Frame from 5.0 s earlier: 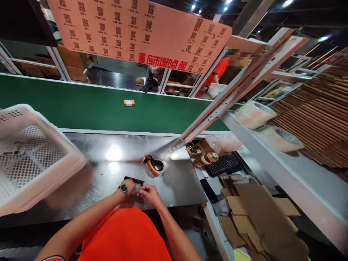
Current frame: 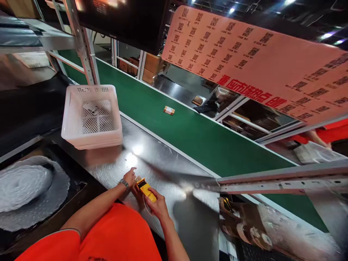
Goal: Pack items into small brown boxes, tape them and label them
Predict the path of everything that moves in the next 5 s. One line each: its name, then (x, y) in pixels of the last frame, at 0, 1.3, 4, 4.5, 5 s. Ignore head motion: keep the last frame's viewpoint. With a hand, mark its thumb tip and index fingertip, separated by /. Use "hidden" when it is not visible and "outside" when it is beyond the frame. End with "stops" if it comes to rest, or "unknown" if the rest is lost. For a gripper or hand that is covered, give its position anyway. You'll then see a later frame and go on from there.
small brown cardboard box: (136, 189) (140, 192) hidden (119, 178) (118, 187)
yellow tape dispenser with tape roll: hidden (156, 204) (148, 194) (129, 185) (120, 181)
left hand: (135, 177)/(137, 170) (136, 179)/(136, 179) unknown

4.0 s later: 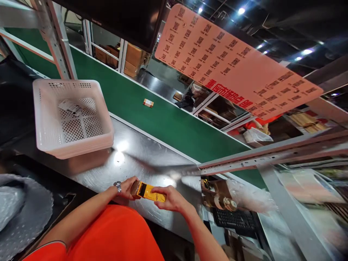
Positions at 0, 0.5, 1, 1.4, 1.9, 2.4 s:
small brown cardboard box: hidden (114, 182) (113, 190) (118, 186) (120, 176) (135, 181)
yellow tape dispenser with tape roll: (151, 194) (129, 188) (119, 185) (133, 190) (156, 176) (163, 186)
right hand: (160, 204)/(153, 194) (134, 198)/(130, 190) (122, 193)/(119, 185) (137, 197)/(133, 190) (155, 185)/(158, 174) (145, 173)/(138, 172)

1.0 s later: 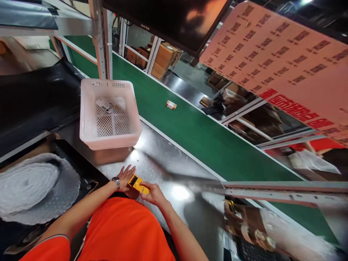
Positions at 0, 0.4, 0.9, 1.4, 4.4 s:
small brown cardboard box: (132, 188) (136, 186) (140, 177) (155, 186) (164, 183)
yellow tape dispenser with tape roll: (139, 186) (152, 194) (176, 185) (184, 198) (184, 198)
left hand: (127, 191)/(137, 171) (129, 188)/(136, 171) (137, 185)/(136, 166) (149, 195)/(152, 170) unknown
right hand: (141, 194)/(138, 185) (155, 202)/(151, 194) (174, 194)/(177, 184) (167, 180)/(157, 176) (168, 225)/(159, 218)

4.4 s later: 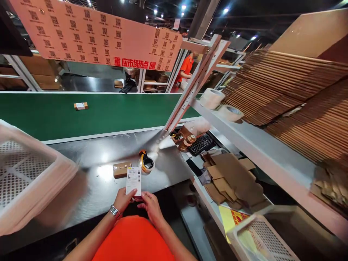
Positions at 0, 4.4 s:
white shipping label: (134, 181) (127, 169)
right hand: (141, 192)/(137, 194) (124, 175)/(127, 177)

